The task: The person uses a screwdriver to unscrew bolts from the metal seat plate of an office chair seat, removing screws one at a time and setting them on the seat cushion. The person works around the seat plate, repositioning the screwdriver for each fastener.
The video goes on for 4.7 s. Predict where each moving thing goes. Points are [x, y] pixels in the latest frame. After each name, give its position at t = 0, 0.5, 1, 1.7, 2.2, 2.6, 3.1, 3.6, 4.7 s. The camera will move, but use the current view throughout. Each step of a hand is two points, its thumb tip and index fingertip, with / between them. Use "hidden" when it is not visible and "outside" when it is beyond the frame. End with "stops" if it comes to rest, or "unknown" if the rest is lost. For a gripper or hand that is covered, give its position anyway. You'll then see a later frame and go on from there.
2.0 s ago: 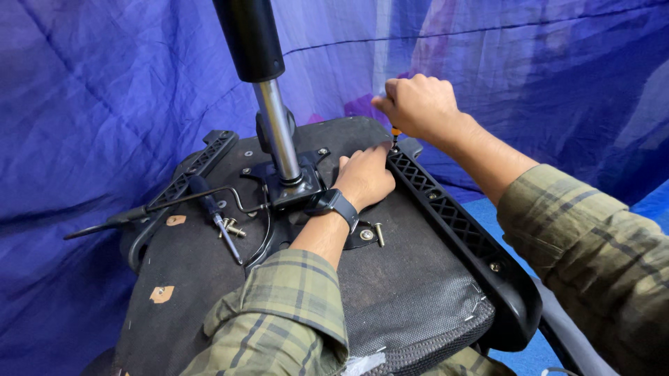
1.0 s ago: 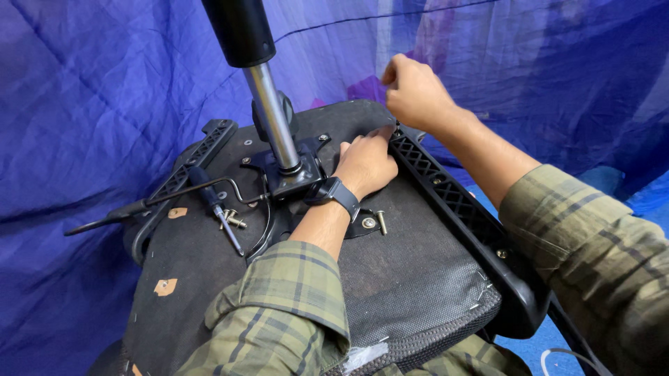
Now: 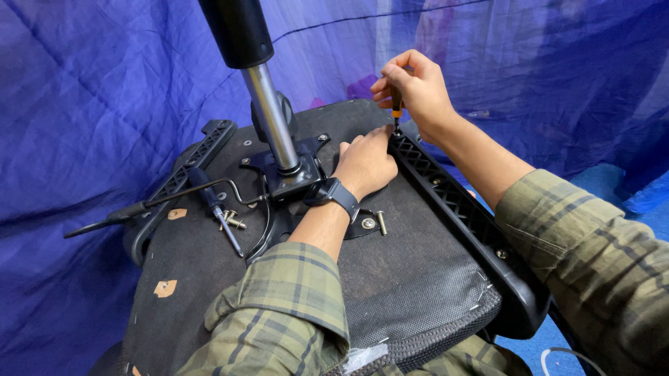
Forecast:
right hand: [387, 66]/[387, 70] [406, 55]/[396, 71] [390, 66]/[399, 71] [390, 63]/[397, 68] [411, 60]/[397, 73] [397, 64]/[406, 64] [391, 95]/[398, 85] [379, 91]/[379, 85] [390, 106]/[400, 95]

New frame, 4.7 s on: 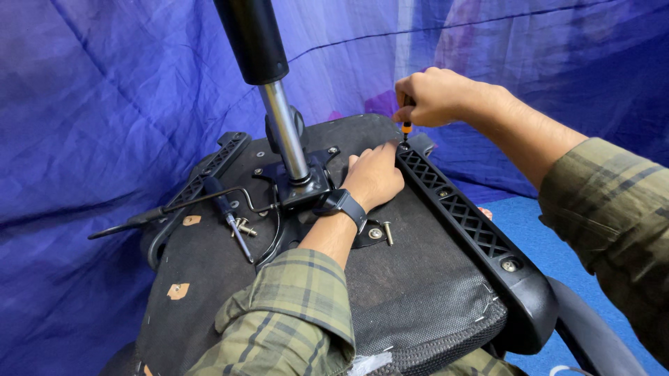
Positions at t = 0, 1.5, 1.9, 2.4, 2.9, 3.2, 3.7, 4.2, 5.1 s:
orange and black screwdriver: [407, 120] [435, 125] [395, 165] [392, 198] [383, 189] [372, 195] [319, 213] [260, 238] [244, 247]
left hand: [388, 170]/[395, 148] [384, 172]/[385, 164] [330, 213]/[335, 213] [350, 250]/[358, 235] [363, 263]/[367, 248] [338, 265]/[338, 261] [253, 283]/[257, 276] [250, 276]/[260, 268] [247, 275]/[255, 267]
right hand: [401, 120]/[411, 110] [438, 128]/[451, 126] [398, 163]/[382, 166] [369, 222]/[390, 211] [384, 200]/[380, 183] [369, 200]/[367, 187] [314, 228]/[310, 203] [259, 250]/[247, 225] [249, 255]/[237, 237]

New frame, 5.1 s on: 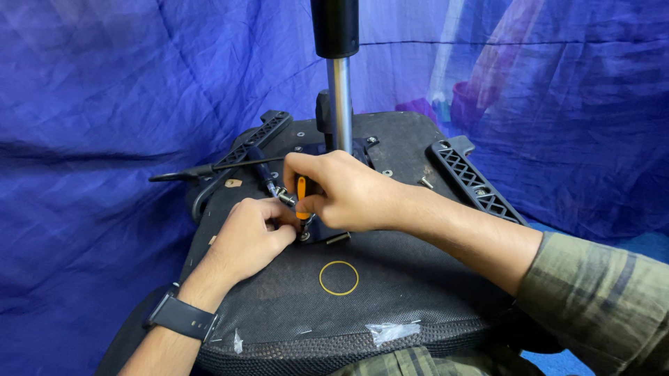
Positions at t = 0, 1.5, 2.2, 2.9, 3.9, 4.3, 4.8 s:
orange and black screwdriver: [302, 198] [269, 189] [277, 190] [292, 209] [280, 202] [323, 138] [390, 84]
left hand: [289, 230]/[295, 225] [304, 236]/[295, 224] [304, 236]/[294, 228] [304, 236]/[298, 218] [305, 235]/[292, 232] [307, 230]/[300, 229] [297, 145]/[295, 145]
right hand: [304, 208]/[298, 188] [280, 211]/[277, 188] [284, 222]/[278, 184] [284, 208]/[293, 173] [276, 215]/[269, 193] [319, 150]/[306, 125] [377, 82]/[390, 66]

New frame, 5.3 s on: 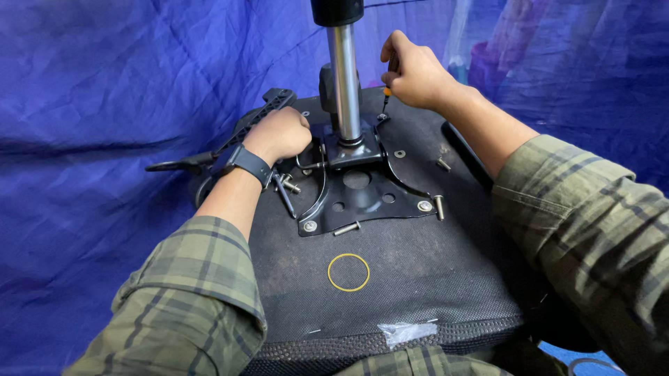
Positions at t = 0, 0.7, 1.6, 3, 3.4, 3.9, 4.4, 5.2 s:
orange and black screwdriver: [390, 84] [389, 79] [382, 86] stops
left hand: [298, 136]/[308, 133] [298, 138]/[308, 132] [300, 138]/[307, 132] [293, 130]/[292, 117] [291, 132]/[298, 112] [290, 128]/[292, 110] [292, 133]/[300, 116] [293, 132]/[302, 111]
right hand: [387, 78]/[390, 60] [380, 79]/[388, 61] [368, 66]/[386, 64] [367, 77]/[375, 69] [372, 67]/[372, 62] [364, 77]/[374, 69] [368, 68]/[370, 61] [369, 62]/[376, 62]

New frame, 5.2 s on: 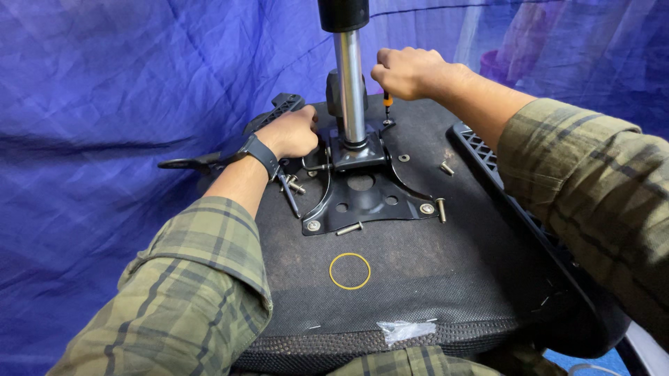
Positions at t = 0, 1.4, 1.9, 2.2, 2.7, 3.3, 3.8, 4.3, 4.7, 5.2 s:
orange and black screwdriver: [387, 96] [392, 95] [397, 93] [391, 91] [399, 90] stops
left hand: [304, 138]/[312, 118] [302, 142]/[309, 125] [304, 143]/[311, 123] [306, 142]/[311, 124] [309, 143]/[313, 126] [319, 139]/[314, 123] [322, 144]/[312, 145] stops
right hand: [380, 71]/[386, 71] [384, 73]/[394, 77] [392, 49]/[386, 70] [393, 58]/[382, 73] [407, 51]/[388, 71] [390, 53]/[392, 69] [403, 60]/[391, 76] [393, 62]/[399, 69] [405, 60]/[386, 77] [396, 64]/[395, 75]

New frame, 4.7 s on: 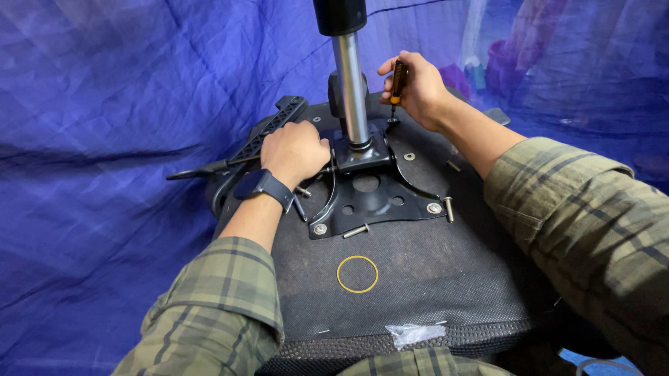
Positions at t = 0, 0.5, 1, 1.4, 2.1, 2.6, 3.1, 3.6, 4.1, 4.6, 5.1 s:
left hand: [324, 143]/[309, 147] [325, 143]/[308, 146] [321, 135]/[311, 143] [315, 149]/[303, 146] [317, 143]/[304, 149] [322, 142]/[310, 149] [322, 139]/[313, 149] [252, 113]/[239, 126] [200, 151]/[200, 183] [221, 148]/[210, 179] [206, 153]/[193, 186]
right hand: [403, 54]/[385, 73] [394, 58]/[393, 70] [384, 63]/[382, 75] [384, 63]/[383, 74] [394, 58]/[398, 65] [397, 55]/[383, 73] [405, 48]/[386, 70] [405, 52]/[387, 73] stops

